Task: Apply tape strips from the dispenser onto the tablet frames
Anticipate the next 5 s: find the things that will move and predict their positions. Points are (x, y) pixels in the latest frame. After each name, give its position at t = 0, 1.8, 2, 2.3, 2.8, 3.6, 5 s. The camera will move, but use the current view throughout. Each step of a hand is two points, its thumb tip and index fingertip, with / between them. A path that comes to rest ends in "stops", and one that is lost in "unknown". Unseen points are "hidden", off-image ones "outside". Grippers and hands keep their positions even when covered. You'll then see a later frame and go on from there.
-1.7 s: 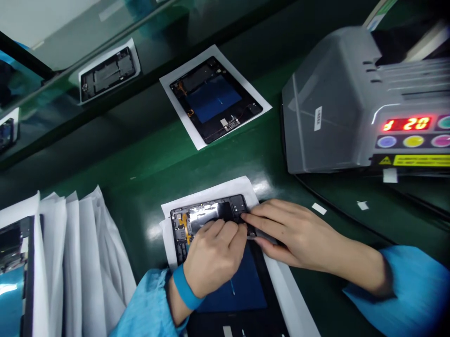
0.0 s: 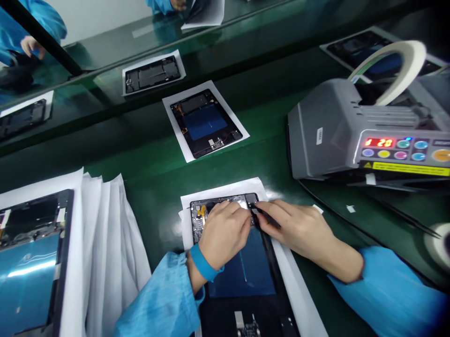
black tablet frame on white sheet: (205, 123) (205, 123) (205, 123) (205, 123) (205, 123) (205, 123) (217, 197)
small white tape strip: hidden hidden (309, 251) (205, 213) (202, 211) hidden hidden
left hand: (249, 218)/(249, 223) (211, 244)/(207, 232) (209, 237)/(204, 217) (209, 238)/(204, 216) (209, 238)/(206, 218) (210, 237)/(204, 214) (148, 245)/(201, 230)

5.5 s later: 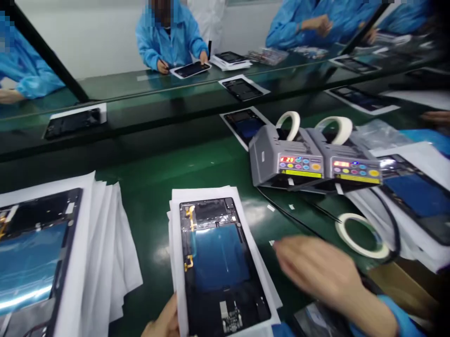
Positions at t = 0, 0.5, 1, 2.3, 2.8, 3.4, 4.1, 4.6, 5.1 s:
small white tape strip: (290, 182) (291, 183) (237, 217) (242, 226) (240, 232) (238, 229) (234, 212) (233, 210) hidden
right hand: (286, 257)/(273, 252) (299, 192)/(295, 191) (244, 218)/(236, 213) (246, 225)/(237, 215) (245, 232)/(236, 218) (243, 228)/(237, 215) (242, 214)/(239, 210) (240, 212)/(238, 212) (242, 219)/(235, 213)

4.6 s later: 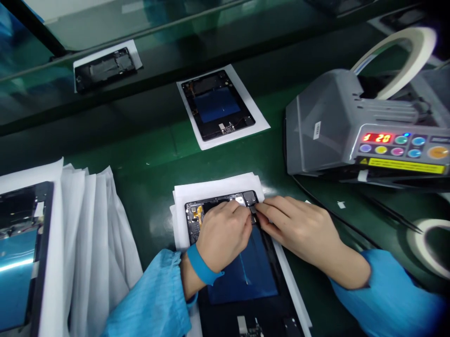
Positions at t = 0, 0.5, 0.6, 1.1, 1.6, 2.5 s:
small white tape strip: hidden hidden outside outside (322, 221) (191, 216)
left hand: (248, 215)/(247, 222) (248, 217)/(251, 215) (247, 222)/(258, 211) (242, 221)/(260, 209) (210, 250)/(206, 226) (204, 245)/(201, 221)
right hand: (262, 212)/(259, 210) (265, 220)/(254, 210) (285, 229)/(273, 213) outside (293, 238)/(287, 230) (202, 215)/(200, 211)

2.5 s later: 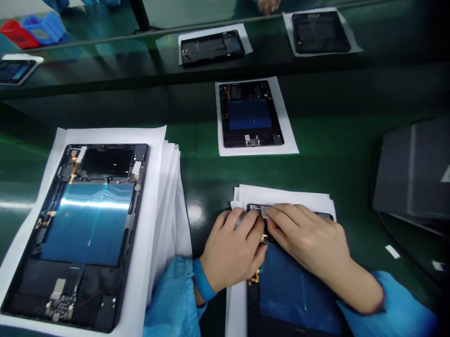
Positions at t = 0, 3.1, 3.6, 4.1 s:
small white tape strip: hidden (357, 243) (351, 248) (370, 245)
right hand: (271, 216)/(268, 211) (357, 249)/(350, 243) (355, 255)/(348, 249) (373, 253)/(351, 240)

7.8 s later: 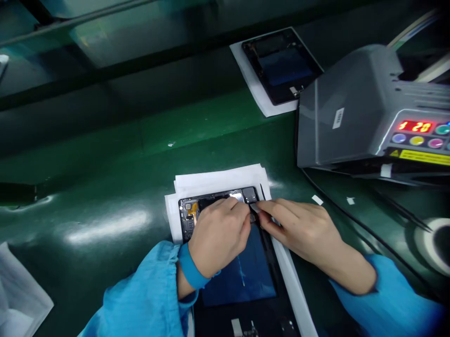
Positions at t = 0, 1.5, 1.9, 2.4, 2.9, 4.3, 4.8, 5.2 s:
small white tape strip: hidden hidden outside outside (364, 238) (183, 210) (182, 210) (188, 212)
left hand: (247, 214)/(246, 222) (247, 212)/(244, 220) (249, 206)/(241, 215) (252, 208)/(240, 219) (193, 236)/(193, 221) (192, 236)/(194, 217) (192, 236)/(192, 221) (178, 243)/(176, 222)
right hand: (262, 210)/(259, 210) (272, 229)/(260, 206) (295, 232)/(282, 214) outside (378, 249)/(370, 239) (198, 208)/(195, 206) (198, 216)/(194, 211) (232, 253)/(216, 238)

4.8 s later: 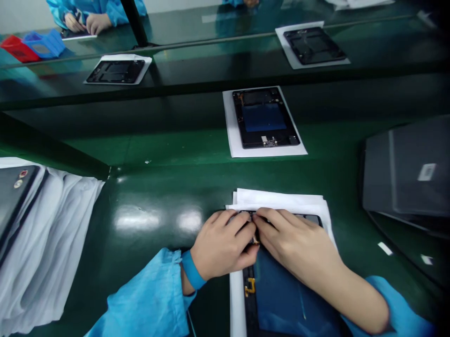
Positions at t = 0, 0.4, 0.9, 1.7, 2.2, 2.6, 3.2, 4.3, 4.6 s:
small white tape strip: (252, 216) (259, 219) (263, 220) (263, 215) (316, 230) (331, 272) (267, 224) (253, 215) hidden
left hand: (256, 245)/(254, 229) (244, 248)/(246, 226) (264, 237)/(258, 230) (261, 222)/(255, 231) (305, 221)/(306, 230) (311, 267)/(319, 272) (256, 246)/(248, 224) (251, 241)/(254, 221) (252, 241)/(254, 222)
right hand: (265, 226)/(257, 220) (306, 274)/(289, 254) (341, 278)/(327, 255) (305, 282)/(293, 258) (299, 267)/(288, 230) (316, 271)/(310, 263) (275, 227)/(272, 233) (265, 223)/(259, 220) (268, 221)/(258, 215)

